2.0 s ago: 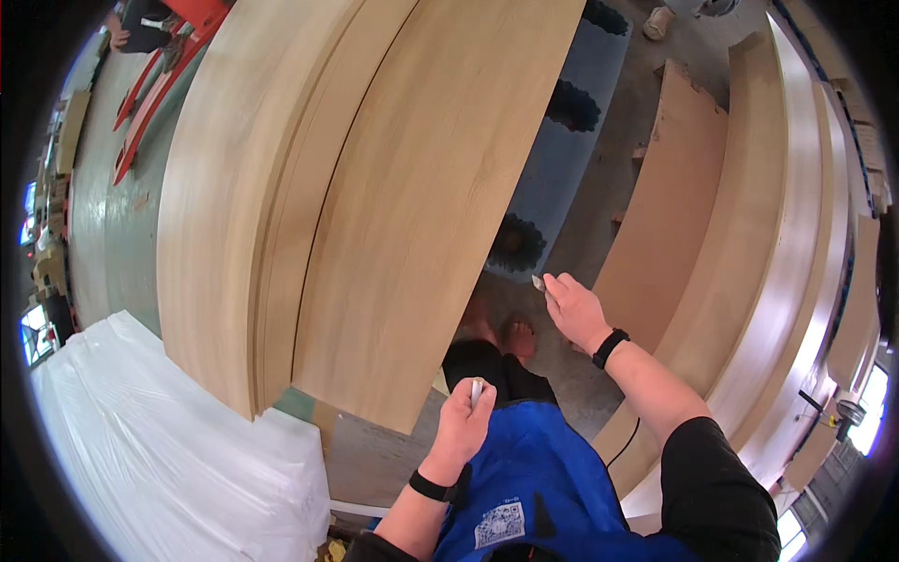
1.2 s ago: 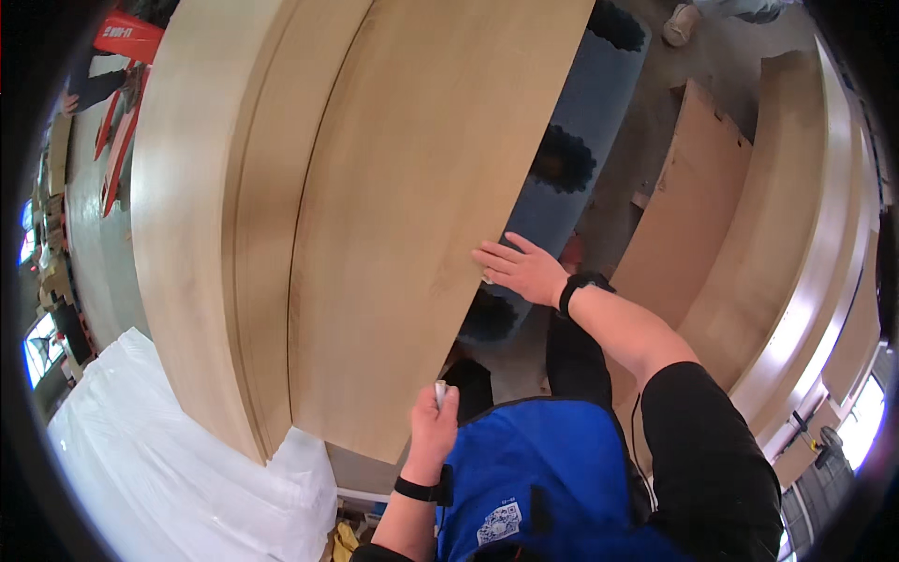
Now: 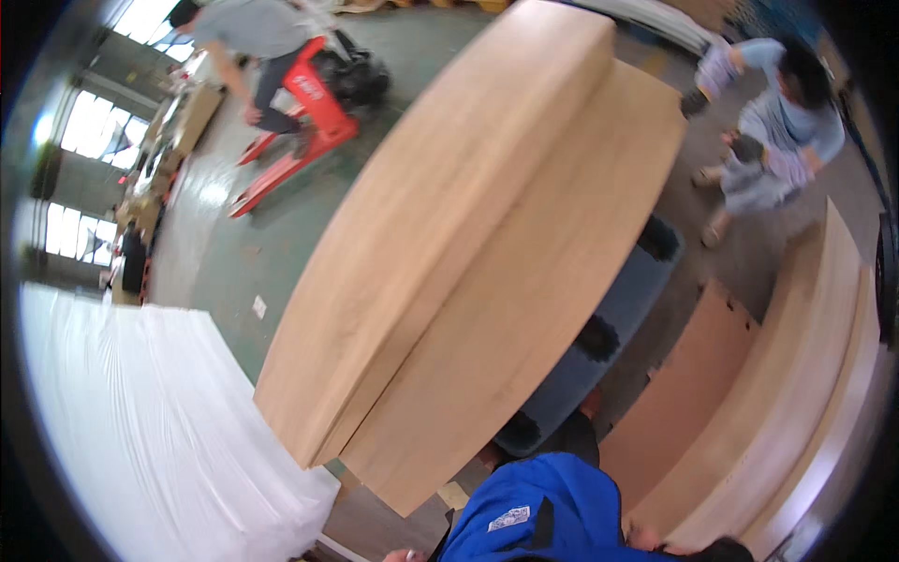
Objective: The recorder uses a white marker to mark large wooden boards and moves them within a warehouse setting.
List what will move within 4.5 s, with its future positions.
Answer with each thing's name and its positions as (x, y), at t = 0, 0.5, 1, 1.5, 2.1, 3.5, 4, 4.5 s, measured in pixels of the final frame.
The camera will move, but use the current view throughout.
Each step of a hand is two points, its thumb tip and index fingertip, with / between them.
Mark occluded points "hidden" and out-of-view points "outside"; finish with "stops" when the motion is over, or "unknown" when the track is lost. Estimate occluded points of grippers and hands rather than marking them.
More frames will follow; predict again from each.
left hand: (423, 560)/(419, 557) (421, 559)/(424, 555) (386, 556)/(396, 551) outside outside outside/(461, 560) outside (425, 555)/(437, 553)
right hand: (631, 513)/(631, 506) (644, 462)/(644, 455) (626, 476)/(623, 469) (629, 495)/(625, 490) (590, 509)/(583, 504) outside outside outside

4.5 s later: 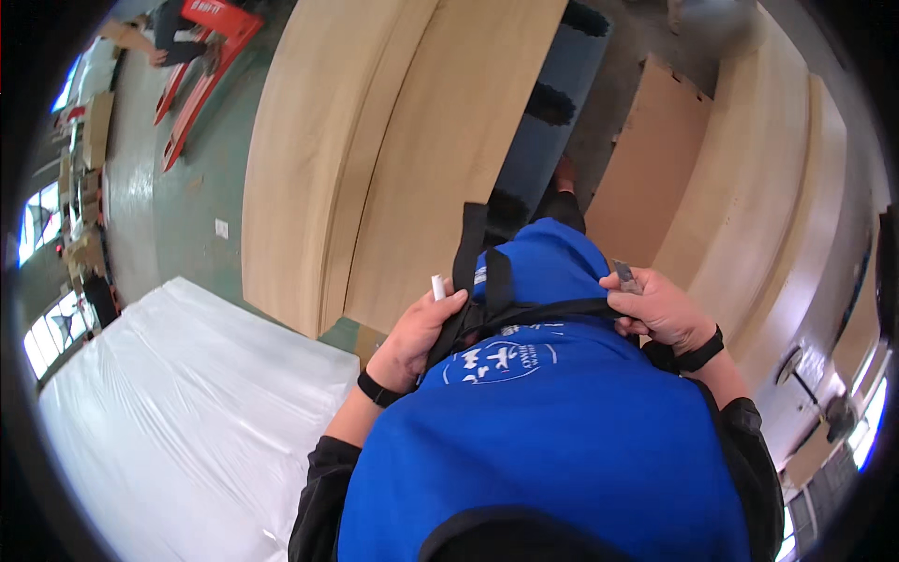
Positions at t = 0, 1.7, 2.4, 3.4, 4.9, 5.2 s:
white marker: (438, 289) (488, 304) (470, 317) (468, 314) (471, 304) (471, 307)
small metal scraper blade: (625, 277) (531, 254) (549, 290) (524, 288) (514, 289) (517, 287)
left hand: (461, 290)/(473, 288) (522, 312)/(516, 297) (507, 324)/(494, 304) (503, 326)/(493, 299) (492, 330)/(493, 307) (487, 330)/(492, 314)
right hand: (611, 298)/(604, 286) (528, 244)/(539, 236) (546, 292)/(537, 289) (519, 302)/(512, 294) (499, 330)/(491, 304) (504, 332)/(494, 297)

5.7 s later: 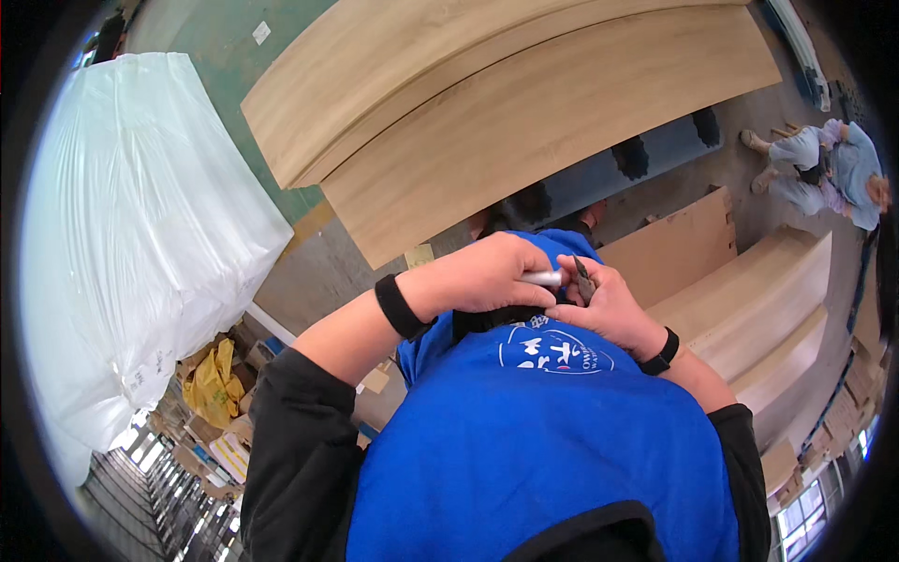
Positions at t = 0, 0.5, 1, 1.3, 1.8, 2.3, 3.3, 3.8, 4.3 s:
white marker: (541, 278) (532, 277) (532, 279) (498, 260) (497, 258) (499, 252) (487, 299) (491, 294) (492, 293)
small metal scraper blade: (583, 281) (581, 281) (577, 289) (610, 298) (553, 295) (538, 261) (539, 291) (531, 309) (544, 307)
left hand: (543, 302)/(538, 286) (535, 292)/(524, 284) (529, 296)/(526, 287) (512, 269)/(509, 272) (512, 269)/(505, 273) (512, 263)/(512, 265) (515, 331)/(507, 306) (524, 319)/(513, 314) (521, 328)/(508, 306)
right hand: (548, 316)/(550, 265) (548, 315)/(551, 258) (542, 323)/(545, 269) (567, 308)/(585, 270) (554, 294)/(548, 280) (516, 290)/(510, 261) (530, 309)/(514, 305) (529, 311)/(529, 306) (535, 306)/(527, 292)

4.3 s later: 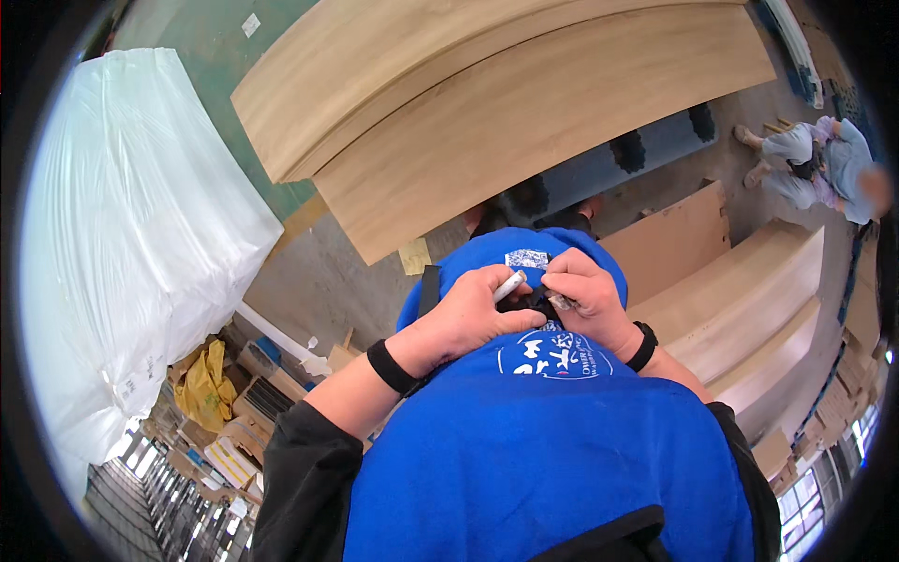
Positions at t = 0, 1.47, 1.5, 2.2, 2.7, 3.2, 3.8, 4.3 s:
white marker: (507, 287) (500, 300) (501, 300) (495, 302) (493, 302) (490, 297) (485, 297) (482, 303)
small metal scraper blade: (560, 301) (559, 278) (560, 278) (589, 278) (566, 285) (559, 269) (516, 291) (565, 312)
left hand: (540, 322)/(523, 299) (531, 339)/(521, 312) (532, 339)/(521, 312) (523, 339)/(518, 311) (524, 341)/(521, 310) (521, 337)/(516, 303) (519, 332)/(517, 307) (512, 339)/(504, 316)
right hand: (550, 299)/(545, 285) (551, 295)/(533, 278) (550, 295)/(532, 278) (554, 297)/(561, 278) (556, 313)/(535, 283) (547, 294)/(529, 272) (527, 286)/(516, 277) (556, 339)/(553, 317)

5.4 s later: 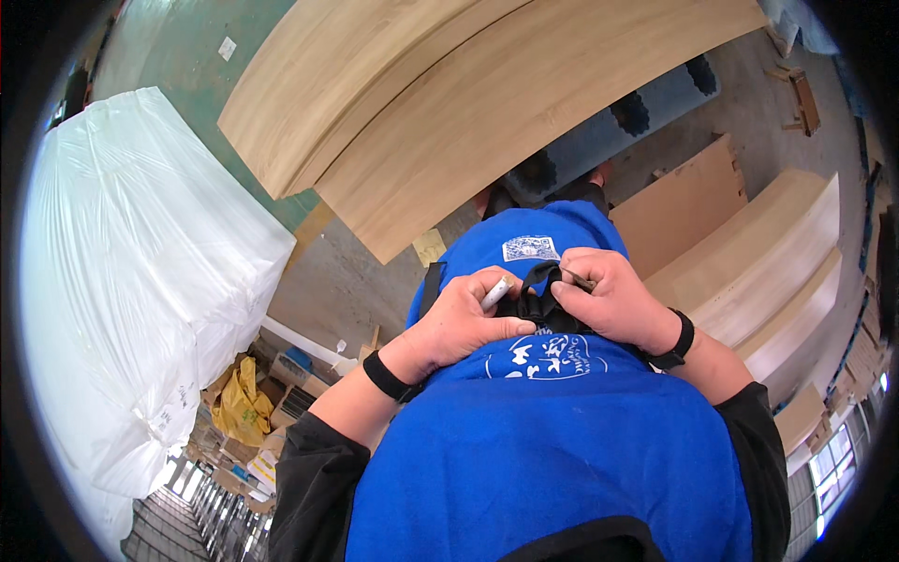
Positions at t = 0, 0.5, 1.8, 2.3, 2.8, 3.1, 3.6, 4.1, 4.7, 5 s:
white marker: (496, 292) (493, 293) (477, 274) (487, 273) (502, 292) (500, 286) (524, 291) (498, 282) (474, 284) (459, 282)
small metal scraper blade: (576, 281) (568, 299) (557, 295) (663, 248) (703, 194) (700, 198) (682, 166) (669, 262) (647, 341) (648, 301)
left hand: (532, 331)/(522, 302) (531, 324)/(520, 301) (502, 277)/(507, 281) (518, 280)/(514, 283) (538, 320)/(517, 314) (535, 323)/(517, 306) (557, 330)/(544, 296) (529, 314)/(521, 292) (501, 313)/(493, 290) (484, 313)/(477, 291)
right hand: (556, 291)/(578, 301) (543, 337)/(535, 301) (546, 341)/(545, 284) (631, 259)/(627, 248) (673, 194)/(674, 177) (675, 196)/(676, 181) (653, 159)/(653, 150) (618, 350)/(623, 341) (625, 355)/(621, 338) (625, 324)/(621, 302)

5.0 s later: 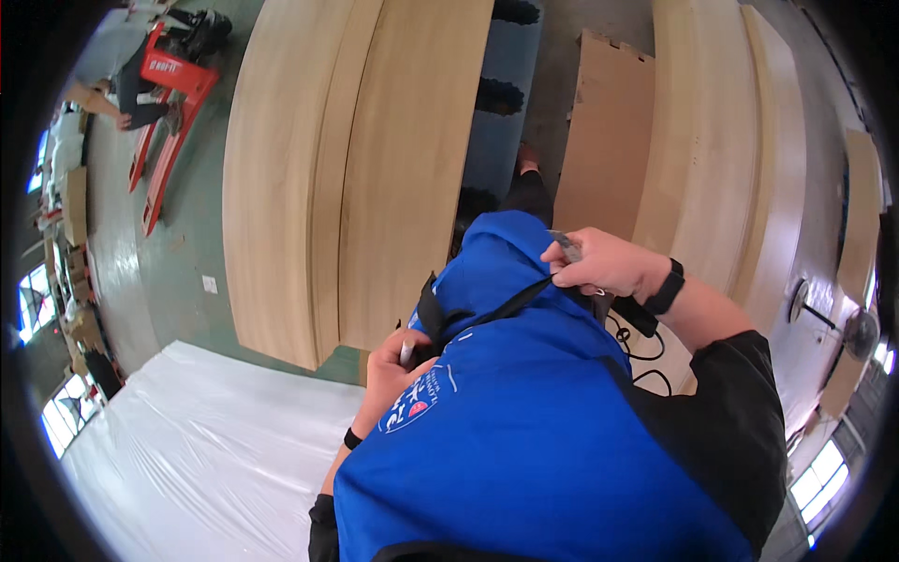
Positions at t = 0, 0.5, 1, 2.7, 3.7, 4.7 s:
white marker: (407, 351) hidden hidden (476, 417) (446, 402) (458, 401)
small metal scraper blade: (566, 246) (526, 249) hidden hidden (416, 348) (344, 337)
left hand: (441, 359)/(427, 347) (399, 355)/(393, 346) (396, 397)/(394, 397) (476, 407)/(491, 404) (446, 391)/(461, 387) (463, 393)/(460, 375)
right hand: (557, 282)/(548, 267) (525, 289)/(514, 273) (610, 320)/(606, 319) unknown

